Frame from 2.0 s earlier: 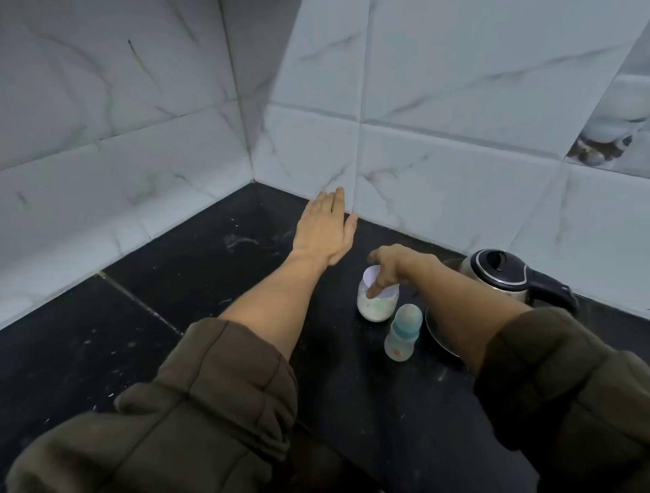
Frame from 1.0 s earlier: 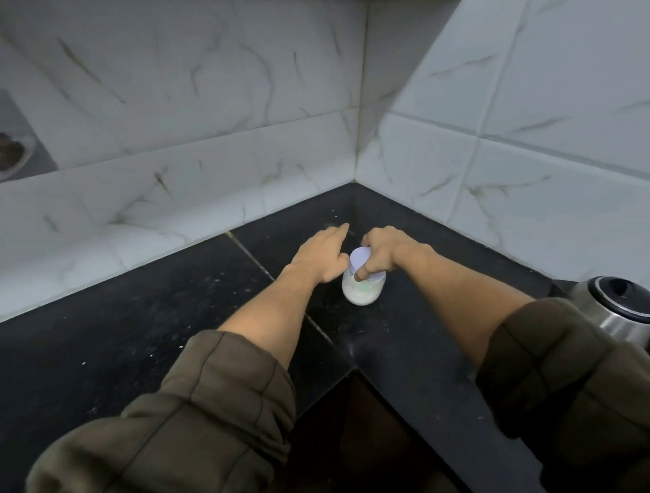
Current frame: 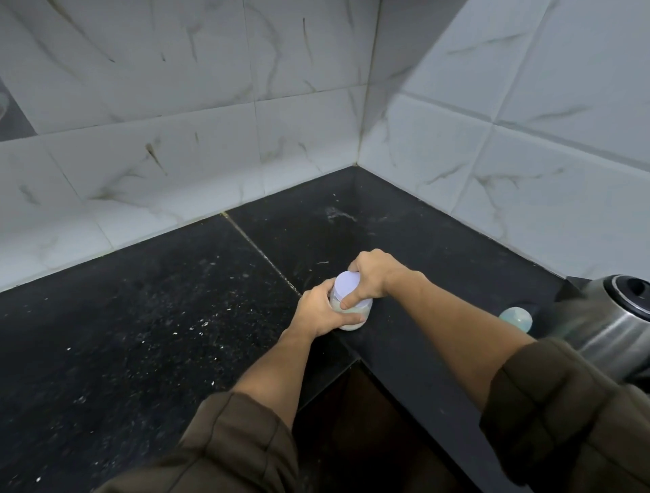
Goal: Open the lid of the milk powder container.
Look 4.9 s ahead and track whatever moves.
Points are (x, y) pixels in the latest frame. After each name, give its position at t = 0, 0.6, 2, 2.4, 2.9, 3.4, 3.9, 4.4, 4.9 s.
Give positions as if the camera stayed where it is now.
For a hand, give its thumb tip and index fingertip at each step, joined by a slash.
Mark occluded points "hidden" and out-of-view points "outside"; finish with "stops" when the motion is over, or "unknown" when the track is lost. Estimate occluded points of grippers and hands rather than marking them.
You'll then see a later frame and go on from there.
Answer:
left hand: (363, 321)/(344, 286) (361, 322)/(347, 292) (359, 323)/(349, 297) (359, 322)/(349, 299) (360, 323)/(350, 293) (361, 324)/(350, 292) (361, 324)/(348, 294) stops
right hand: (342, 308)/(357, 287) (357, 310)/(344, 278) (344, 301)/(348, 250) (340, 302)/(347, 253) (349, 291)/(357, 252) (359, 302)/(345, 253) (357, 302)/(343, 251) (362, 306)/(341, 253) (355, 308)/(347, 254)

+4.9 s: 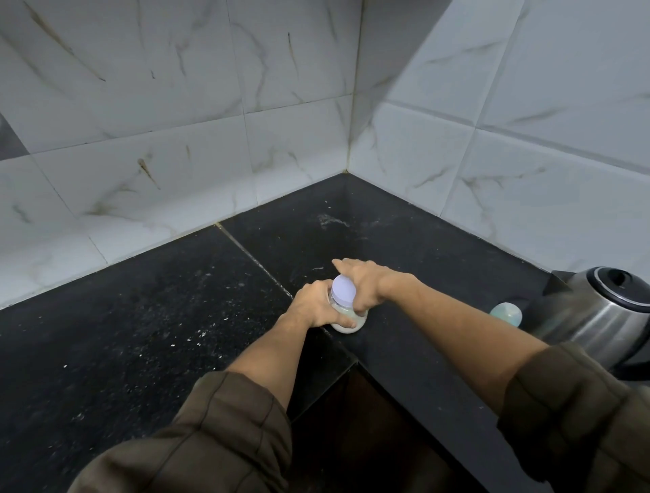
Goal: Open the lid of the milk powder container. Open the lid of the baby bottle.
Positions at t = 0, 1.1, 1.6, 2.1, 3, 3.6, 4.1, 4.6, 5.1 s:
round lavender lid: (345, 290) (338, 250) (321, 267) (313, 281) stops
clear baby bottle: hidden hidden hidden hidden (491, 342) (496, 342) (467, 317) (443, 319) (458, 335)
clear dome bottle cap: (507, 313) (507, 313) (507, 313) (507, 313) (507, 313) (505, 314) (482, 288) (463, 281) (521, 317)
teal bottle ring with nipple: (503, 317) (503, 317) (503, 317) (503, 317) (503, 317) (505, 327) (478, 301) (455, 296) (478, 311)
left hand: (356, 326)/(342, 300) (355, 333)/(344, 291) (285, 298)/(289, 284) (276, 290)/(282, 280) (421, 252)/(425, 242) (496, 343)/(477, 304) (487, 316)/(472, 297) (462, 312)/(448, 296) (482, 330)/(464, 306)
right hand: (351, 311)/(340, 259) (332, 263)/(341, 244) (323, 282)/(333, 269) (326, 295)/(328, 278) (463, 255)/(468, 255) (496, 327)/(503, 311) (468, 296)/(488, 296) (468, 297)/(455, 277) (522, 329)/(523, 315)

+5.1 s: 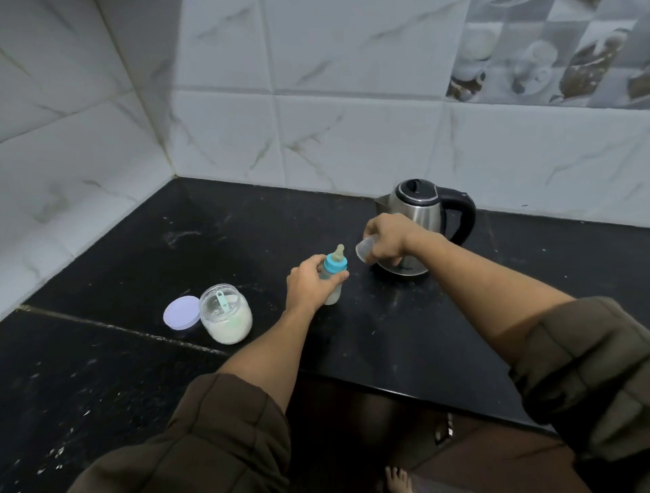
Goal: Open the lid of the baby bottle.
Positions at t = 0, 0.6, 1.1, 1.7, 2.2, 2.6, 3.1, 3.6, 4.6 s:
clear baby bottle: (331, 289) (345, 295) (324, 296) (315, 297) stops
clear dome bottle cap: (367, 249) (415, 311) hidden hidden hidden hidden hidden hidden hidden
teal bottle ring with nipple: (336, 261) (346, 268) (320, 274) (307, 275) (307, 271) stops
left hand: (347, 274)/(328, 260) (360, 280)/(339, 268) (335, 287)/(317, 275) (327, 295)/(315, 287) (324, 295)/(311, 280) stops
right hand: (371, 258)/(369, 246) (423, 321)/(420, 307) (313, 273)/(324, 255) (312, 287)/(308, 272) (303, 282)/(315, 266) (306, 288)/(302, 244) (308, 283)/(300, 237) (312, 282)/(296, 236) (316, 279)/(295, 247)

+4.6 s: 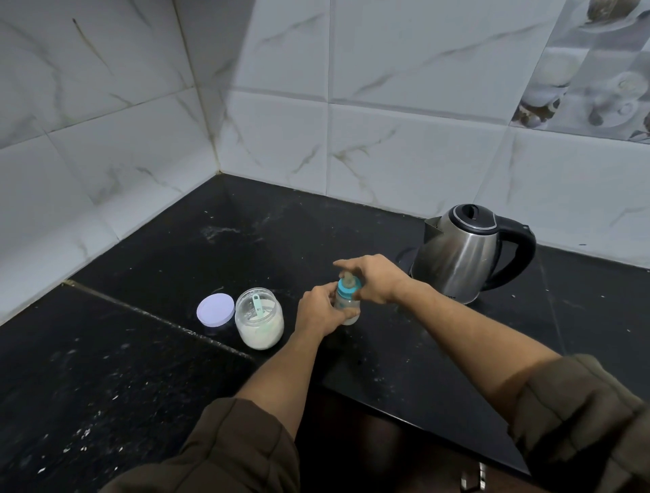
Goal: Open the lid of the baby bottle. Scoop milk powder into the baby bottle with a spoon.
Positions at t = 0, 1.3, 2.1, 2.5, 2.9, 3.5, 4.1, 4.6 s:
teal bottle ring with nipple: (348, 285) (362, 260) (426, 320) (424, 324) (429, 329) stops
left hand: (358, 313)/(345, 291) (359, 315)/(345, 290) (362, 317)/(345, 290) (371, 314)/(331, 278) (319, 233)/(299, 224) (221, 302)/(220, 272) (248, 336)/(242, 300) (274, 336)/(252, 310)
right hand: (354, 295)/(336, 259) (364, 267)/(362, 242) (428, 320)/(431, 317) (423, 330)/(428, 310) (385, 273)/(381, 270) (255, 288)/(249, 295) (250, 299)/(253, 301) (252, 313)/(255, 302)

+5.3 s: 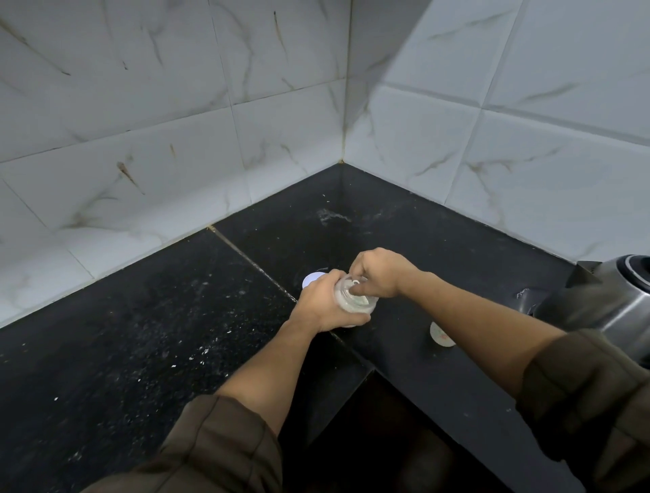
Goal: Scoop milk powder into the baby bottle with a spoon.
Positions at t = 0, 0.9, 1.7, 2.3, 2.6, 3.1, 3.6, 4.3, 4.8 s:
glass milk powder jar: (355, 299) (366, 270) (366, 298) (358, 306) stops
clear baby bottle: (443, 334) (443, 334) (443, 334) (443, 334) (443, 334) (443, 334) (453, 320) (466, 278) (473, 272)
small mint measuring scoop: (355, 288) (375, 258) (386, 261) (400, 261) (420, 242) (494, 256) (488, 276) (485, 254) (492, 252)
left hand: (367, 315)/(350, 284) (381, 292)/(358, 260) (387, 307)/(356, 288) (385, 316)/(345, 288) (417, 299)/(346, 232) (486, 336)/(428, 277) (468, 337)/(450, 311) (474, 293)/(458, 264) (479, 287)/(463, 257)
right hand: (355, 289)/(361, 292) (377, 254)/(395, 266) (404, 251)/(404, 259) (422, 250)/(421, 258) (445, 234)/(444, 242) (521, 253)/(521, 261) (517, 271)/(515, 281) (508, 250)/(506, 256) (511, 259)/(510, 256)

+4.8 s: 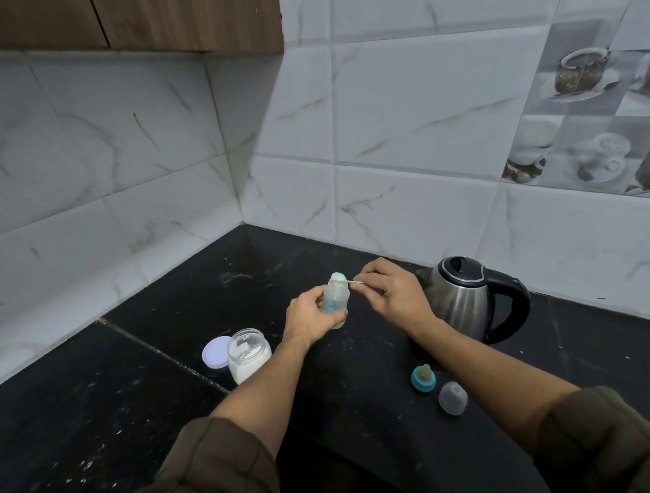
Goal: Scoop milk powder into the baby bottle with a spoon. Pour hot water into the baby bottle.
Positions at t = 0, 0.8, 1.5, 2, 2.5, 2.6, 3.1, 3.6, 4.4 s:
clear baby bottle: (336, 302) (343, 303) (341, 351) (342, 352) (335, 352) (335, 352) (335, 352) (335, 352) (340, 352)
small mint measuring scoop: (347, 281) (352, 283) (360, 290) (356, 292) (281, 298) (267, 310) (244, 345) hidden hidden
left hand: (346, 313)/(332, 290) (352, 314)/(339, 291) (353, 365)/(337, 343) (343, 374)/(320, 328) (212, 312)/(211, 289) (198, 320)/(194, 298) (202, 322)/(192, 300) (254, 298)/(252, 280) (353, 364)/(338, 339)
right hand: (355, 285)/(355, 281) (362, 286)/(363, 285) (373, 282)/(374, 293) (367, 283)/(368, 293) (290, 286)/(292, 295) (272, 300)/(276, 308) (245, 339)/(250, 343) (285, 289)/(285, 296) (454, 248)/(455, 243)

